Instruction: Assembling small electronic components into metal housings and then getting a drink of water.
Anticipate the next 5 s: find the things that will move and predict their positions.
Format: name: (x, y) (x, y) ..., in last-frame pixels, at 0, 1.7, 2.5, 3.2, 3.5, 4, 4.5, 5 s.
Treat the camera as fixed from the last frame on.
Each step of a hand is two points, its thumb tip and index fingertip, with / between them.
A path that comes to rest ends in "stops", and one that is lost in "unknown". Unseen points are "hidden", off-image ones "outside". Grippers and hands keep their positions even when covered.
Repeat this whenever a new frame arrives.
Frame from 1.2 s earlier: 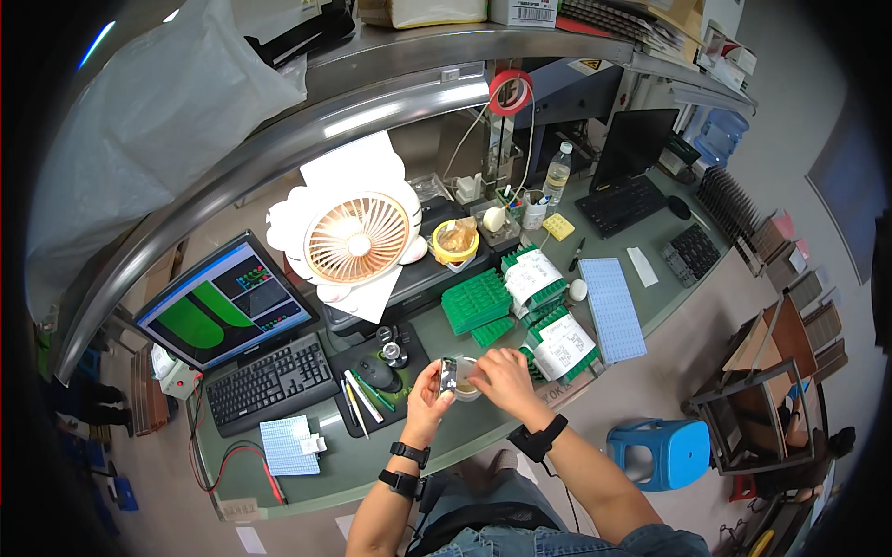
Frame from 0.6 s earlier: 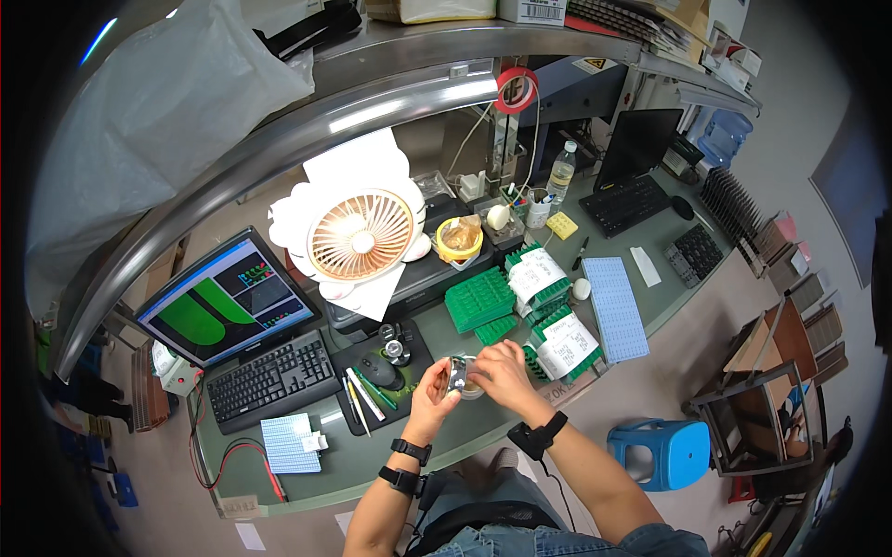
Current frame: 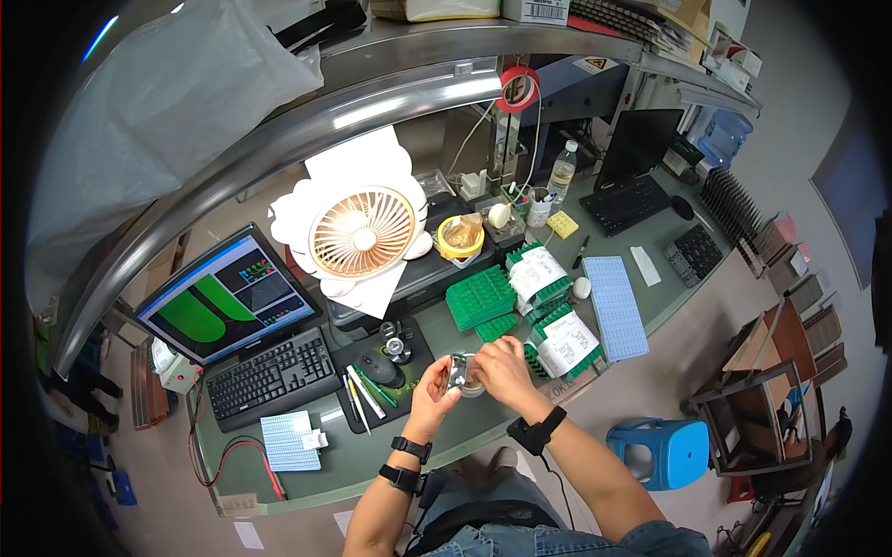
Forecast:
round silver mug lid with white inside: (457, 372) (421, 378) (432, 384) (440, 380) (446, 384) (443, 383) (439, 394) (447, 416)
small clear plastic sachet: hidden hidden hidden (482, 423) (491, 389) (484, 359) (481, 364) (477, 361)
left hand: (459, 391)/(449, 358) (412, 389)/(418, 353) (411, 380)/(443, 371) (418, 366)/(452, 358) (422, 367)/(463, 365) (419, 364)/(460, 371) (423, 364)/(450, 377) (461, 377)/(459, 370)
right hand: (475, 371)/(476, 364) (496, 429)/(494, 429) (428, 425)/(427, 419) (483, 424)/(479, 419) (502, 382)/(496, 378) (497, 354)/(489, 352) (497, 369)/(491, 356) (494, 368)/(499, 367)

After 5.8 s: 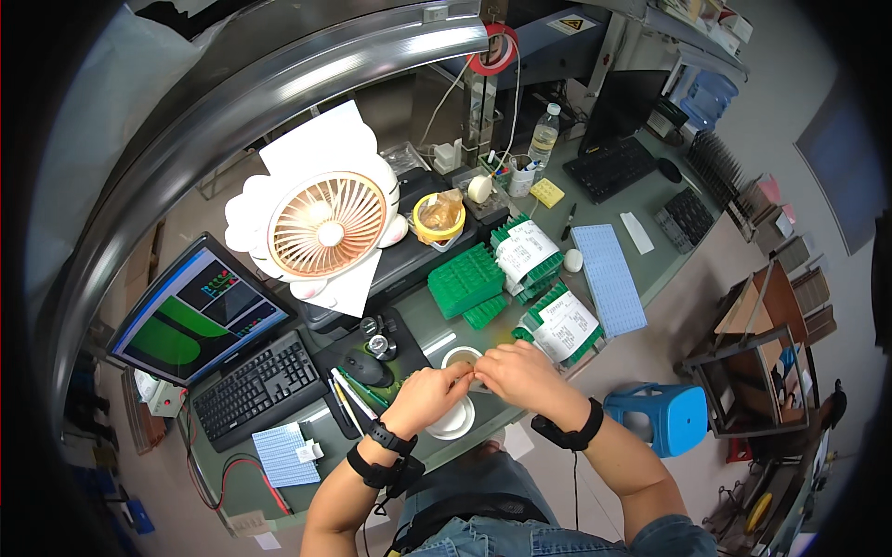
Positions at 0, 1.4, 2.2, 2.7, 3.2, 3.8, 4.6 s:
round silver mug lid with white inside: (452, 416) (446, 415) (455, 401) (458, 400) (464, 399) (450, 411) (431, 406)
small clear plastic sachet: (471, 370) (468, 371) (465, 360) (460, 354) (462, 354) (468, 371) (462, 350)
left hand: (472, 381)/(470, 375) (476, 375)/(482, 357) (463, 362)/(473, 366) (459, 358)/(468, 365) (459, 355)/(468, 363) (458, 366)/(472, 370) (449, 365)/(448, 359)
right hand: (481, 379)/(485, 373) (483, 362)/(485, 358) (469, 361)/(469, 357) (472, 347)/(469, 346) (466, 346)/(465, 344) (480, 357)/(473, 369) (480, 356)/(479, 360)

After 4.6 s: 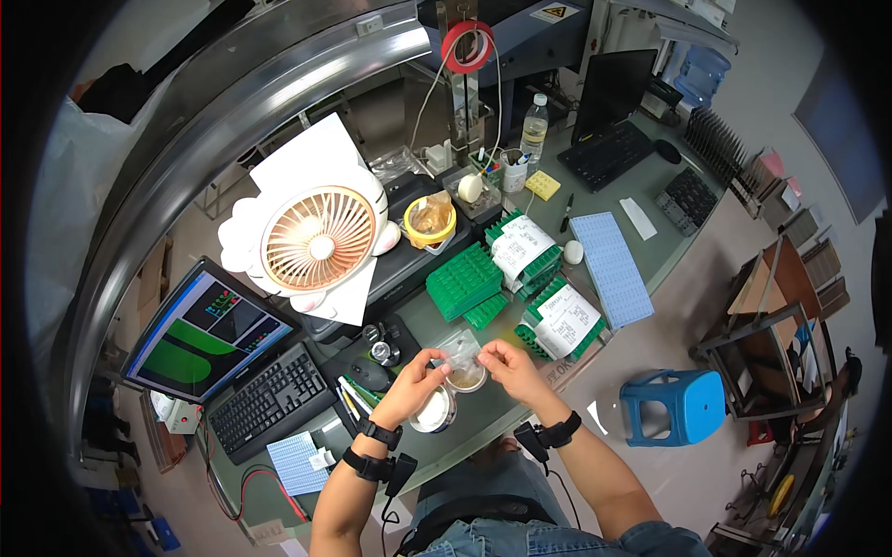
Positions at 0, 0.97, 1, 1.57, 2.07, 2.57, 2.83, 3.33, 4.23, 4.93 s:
round silver mug lid with white inside: (433, 409) (448, 409) (448, 409) (448, 405) (447, 403) (442, 404) (412, 404) (419, 406) (431, 410) (497, 401)
small clear plastic sachet: (461, 352) (462, 366) (462, 365) (461, 362) (465, 361) (488, 368) (556, 431) hidden hidden hidden
left hand: (448, 368)/(448, 362) (457, 372)/(451, 370) (458, 372)/(452, 371) (455, 368)/(447, 371) (455, 367)/(448, 370) (439, 361)/(442, 366) (408, 361)/(418, 374) (338, 368)/(344, 381) (422, 365)/(437, 380) (439, 376)/(446, 376)
right hand: (480, 357)/(480, 361) (474, 366)/(480, 362) (472, 367)/(478, 364) (471, 362)/(477, 359) (477, 361)/(483, 357) (503, 371)/(508, 373) (564, 429)/(563, 432) (495, 397)/(498, 397) (510, 453)/(509, 417) (491, 421)/(487, 370)

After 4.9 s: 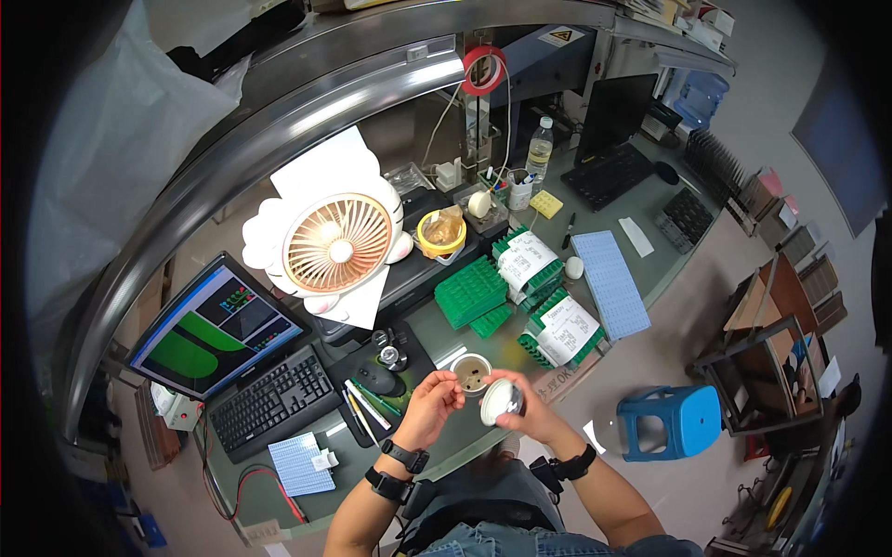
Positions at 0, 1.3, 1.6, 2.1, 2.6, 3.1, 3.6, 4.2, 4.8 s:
round silver mug lid with white inside: (502, 402) (475, 422) (508, 426) (555, 447) (502, 431) (519, 438) (579, 472) (695, 473) (830, 385)
white mug: (471, 373) (471, 373) (471, 373) (471, 373) (471, 373) (466, 372) (468, 377) (552, 447) (697, 388)
left hand: (447, 379)/(454, 379) (448, 400)/(448, 402) (459, 401)/(455, 404) (464, 392)/(460, 397) (461, 391)/(452, 396) (453, 389)/(451, 395) (450, 388)/(446, 407) (519, 466)/(512, 474) (676, 400)/(663, 419)
right hand: (496, 421)/(493, 374) (476, 445)/(463, 396) (502, 452)/(491, 398) (544, 470)/(546, 422) (494, 456)/(488, 403) (509, 459)/(508, 408) (564, 486)/(579, 445) (688, 488)/(698, 443) (834, 408)/(831, 360)

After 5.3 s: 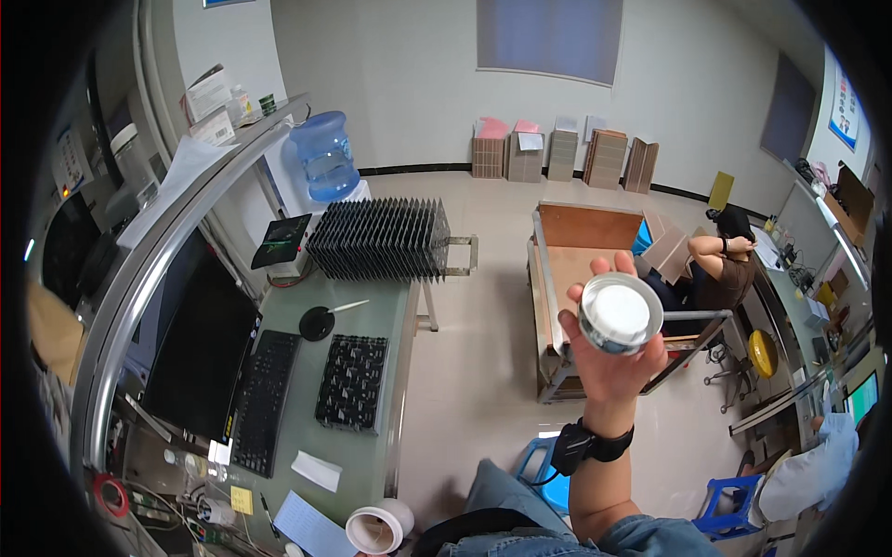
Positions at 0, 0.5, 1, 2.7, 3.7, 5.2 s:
round silver mug lid with white inside: (620, 312) (530, 172) (506, 138) (416, 124) (397, 168) (392, 214)
white mug: (379, 528) (376, 416) (384, 306) (474, 209) (424, 168) (383, 245)
left hand: (377, 553)/outside (380, 449)/(393, 464) (386, 333)/(402, 352) (497, 217)/(507, 219) (438, 173)/(438, 175) (388, 238)/(395, 246)
right hand: (663, 341)/(616, 256) (553, 168)/(529, 155) (521, 130)/(504, 128) (420, 114)/(405, 124) (389, 163)/(391, 176) (399, 212)/(383, 223)

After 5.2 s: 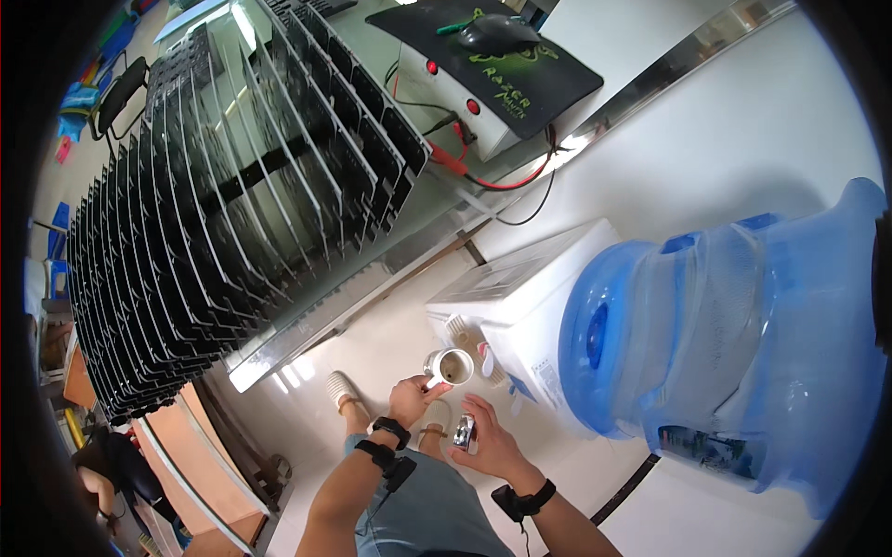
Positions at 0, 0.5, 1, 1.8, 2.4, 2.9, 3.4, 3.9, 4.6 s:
round silver mug lid with white inside: (466, 433) (450, 440) (461, 442) (469, 418) (466, 412) stops
white mug: (450, 368) (445, 396) (451, 393) (471, 350) stops
left hand: (450, 387)/(434, 387) (438, 421)/(415, 417) (442, 415)/(423, 414) (470, 368)/(451, 375) (471, 363)/(463, 363) stops
right hand: (450, 450)/(469, 401) (440, 465)/(434, 417) (452, 460)/(444, 415) (456, 430)/(492, 376) (455, 427)/(494, 374) stops

